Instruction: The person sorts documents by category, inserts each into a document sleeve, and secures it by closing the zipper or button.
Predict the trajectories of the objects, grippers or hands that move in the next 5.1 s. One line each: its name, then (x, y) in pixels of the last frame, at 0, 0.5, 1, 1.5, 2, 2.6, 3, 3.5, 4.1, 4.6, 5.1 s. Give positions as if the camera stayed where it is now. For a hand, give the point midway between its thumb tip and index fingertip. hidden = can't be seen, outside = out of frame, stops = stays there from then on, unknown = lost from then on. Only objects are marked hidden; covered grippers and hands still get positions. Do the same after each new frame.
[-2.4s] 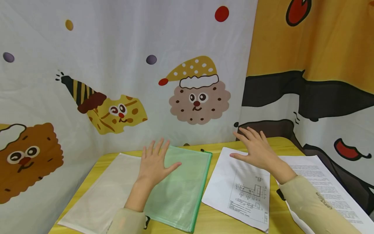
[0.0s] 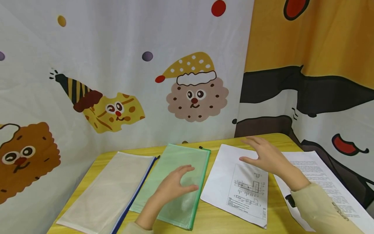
left hand: (198, 178) (201, 184) (201, 188) (198, 196) (197, 201) (194, 199) stops

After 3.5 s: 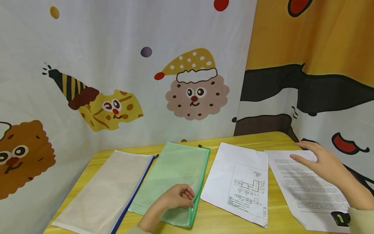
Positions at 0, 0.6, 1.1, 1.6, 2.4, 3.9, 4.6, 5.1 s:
right hand: (297, 152) (319, 158) (331, 163) (336, 168) (344, 177) unknown

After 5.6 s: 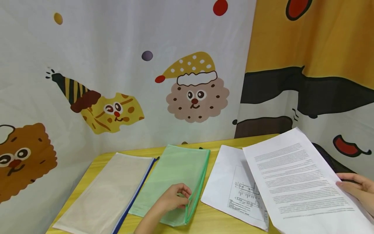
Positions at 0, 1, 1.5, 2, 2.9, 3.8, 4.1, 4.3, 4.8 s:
printed text document: hidden (273, 188) (263, 188) (256, 185) (237, 180) (225, 180) (222, 182) (221, 182) (218, 180)

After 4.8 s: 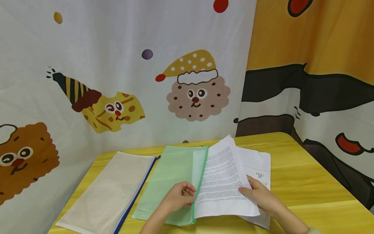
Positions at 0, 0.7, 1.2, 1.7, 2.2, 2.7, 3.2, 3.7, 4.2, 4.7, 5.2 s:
printed text document: (219, 179) (213, 179) (212, 179) (210, 179) (208, 178) (204, 177) (197, 179) (195, 180) (194, 180) (189, 180) (184, 179)
right hand: (238, 183) (232, 183) (230, 184) (228, 187) (226, 187) (220, 186) (211, 188) (215, 180) (220, 178) (214, 178) (209, 178)

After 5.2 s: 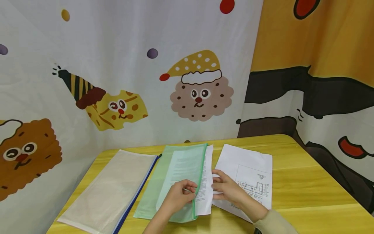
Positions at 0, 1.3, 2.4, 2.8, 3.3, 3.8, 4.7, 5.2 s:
printed text document: (186, 179) (179, 178) (175, 179) stops
right hand: (211, 178) (202, 179) (195, 183) (195, 182) (198, 181) (202, 182) (205, 182) (206, 182)

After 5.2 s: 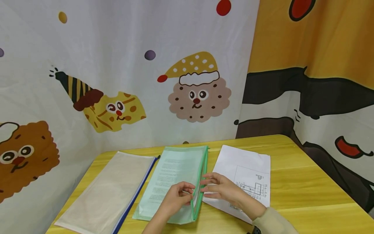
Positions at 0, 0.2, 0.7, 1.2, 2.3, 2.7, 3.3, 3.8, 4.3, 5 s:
right hand: (204, 183) (205, 182) (207, 181) (209, 177) (211, 159) (212, 150) (212, 144) stops

